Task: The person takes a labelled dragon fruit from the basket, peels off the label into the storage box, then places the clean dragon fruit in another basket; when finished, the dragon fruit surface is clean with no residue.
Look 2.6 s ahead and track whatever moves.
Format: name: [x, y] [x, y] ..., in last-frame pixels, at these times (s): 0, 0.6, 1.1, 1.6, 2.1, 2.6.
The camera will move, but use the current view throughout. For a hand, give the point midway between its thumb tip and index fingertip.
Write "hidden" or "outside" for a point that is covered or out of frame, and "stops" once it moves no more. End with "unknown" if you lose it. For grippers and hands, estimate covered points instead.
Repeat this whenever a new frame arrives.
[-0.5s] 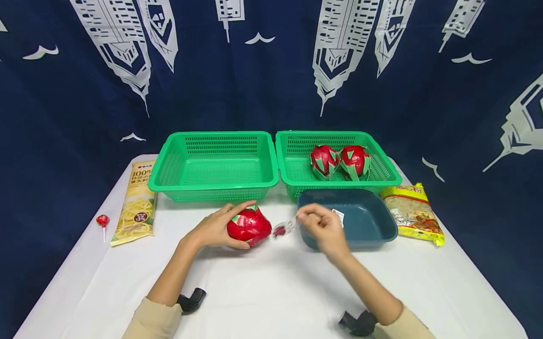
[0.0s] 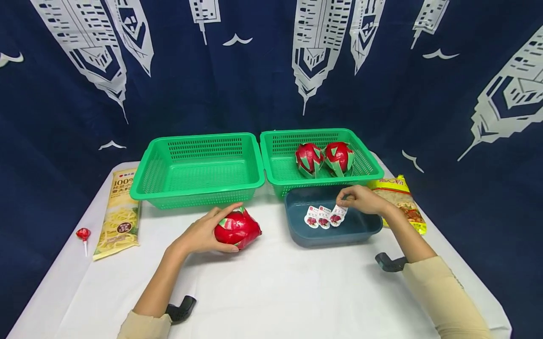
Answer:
red dragon fruit with green scales: [237, 229] [237, 229] [238, 230] [238, 241] [270, 174] hidden
left hand: [245, 226] [245, 227] [246, 227] [240, 236] [267, 170] unknown
right hand: [343, 203] [337, 211] [336, 218] [347, 190] [371, 162] unknown

